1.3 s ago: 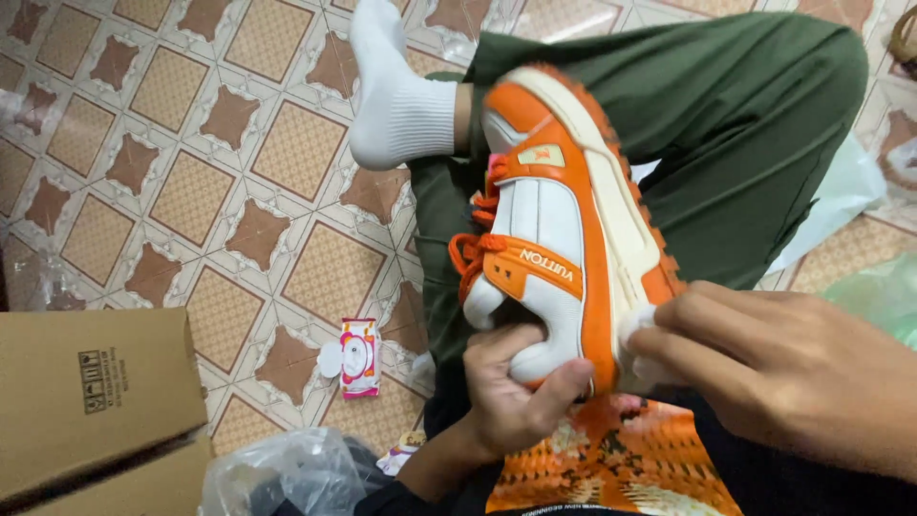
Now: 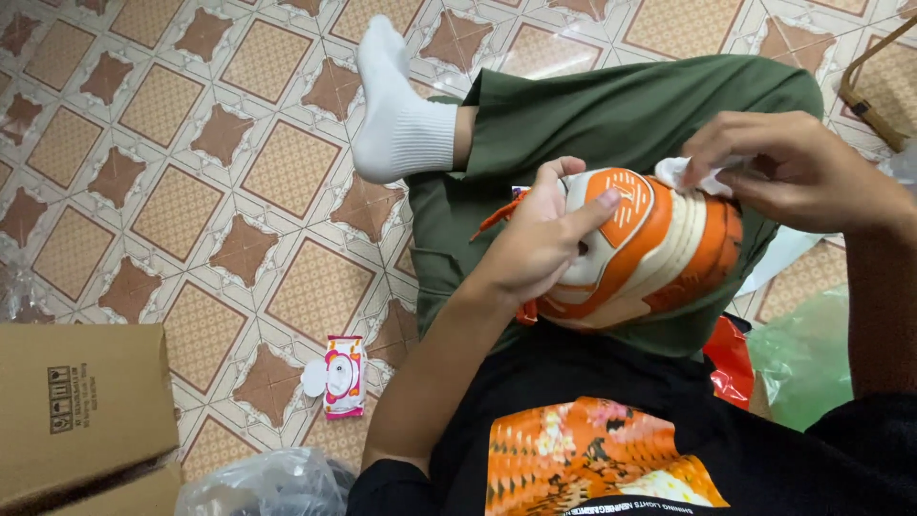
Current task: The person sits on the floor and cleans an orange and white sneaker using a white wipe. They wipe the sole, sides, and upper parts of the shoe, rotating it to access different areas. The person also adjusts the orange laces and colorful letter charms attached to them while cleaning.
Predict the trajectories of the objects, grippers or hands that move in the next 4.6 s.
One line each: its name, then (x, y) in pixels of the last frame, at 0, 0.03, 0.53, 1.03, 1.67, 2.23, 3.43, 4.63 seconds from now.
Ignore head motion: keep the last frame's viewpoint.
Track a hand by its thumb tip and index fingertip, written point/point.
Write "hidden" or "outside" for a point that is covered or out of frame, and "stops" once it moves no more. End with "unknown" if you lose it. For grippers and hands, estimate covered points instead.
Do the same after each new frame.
orange and white sneaker: (630, 247) (627, 245) (582, 213) (506, 217) (468, 238) (469, 237) (462, 225) (477, 231)
white wipe: (688, 176) (688, 174) (603, 188) (564, 254) (550, 254) (446, 226) (528, 219) (543, 218)
left hand: (612, 190)/(591, 168) (611, 186)/(591, 166) (548, 143)/(522, 143) (434, 220)/(415, 240) (396, 263)/(375, 283) (419, 269)/(393, 279) (415, 263)/(379, 271) (447, 270)/(394, 258)
right hand: (706, 180)/(689, 192) (707, 174)/(690, 189) (637, 206)/(612, 207) (585, 261)/(565, 274) (561, 261)/(540, 246) (463, 238)/(442, 227) (542, 230)/(522, 210) (556, 226)/(535, 216)

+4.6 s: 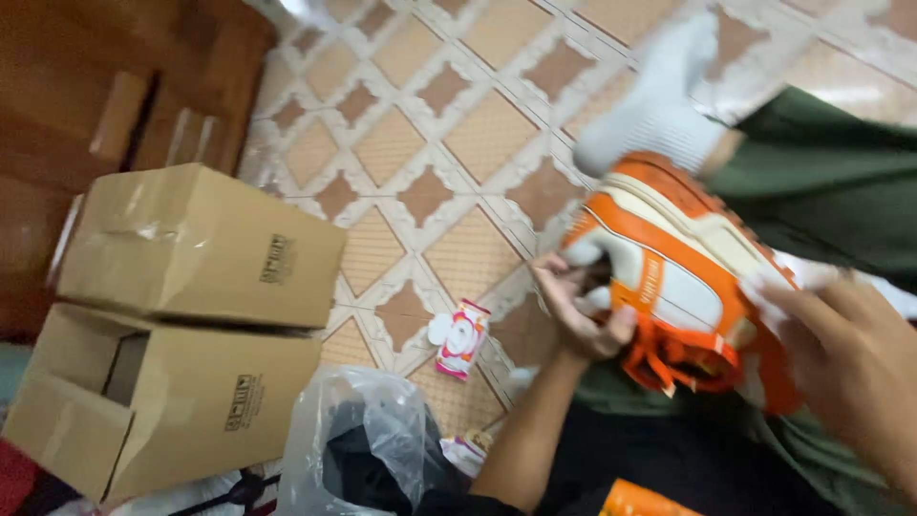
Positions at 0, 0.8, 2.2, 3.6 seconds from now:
white wipe: (767, 294) (763, 292) (732, 256) (732, 264)
left hand: (627, 306)/(573, 269) (630, 304)/(593, 269) (635, 255)/(606, 285) (620, 256)/(599, 284)
right hand: (782, 309)/(757, 287) (784, 313)/(762, 280) (742, 278)/(734, 255) (736, 285)/(728, 260)

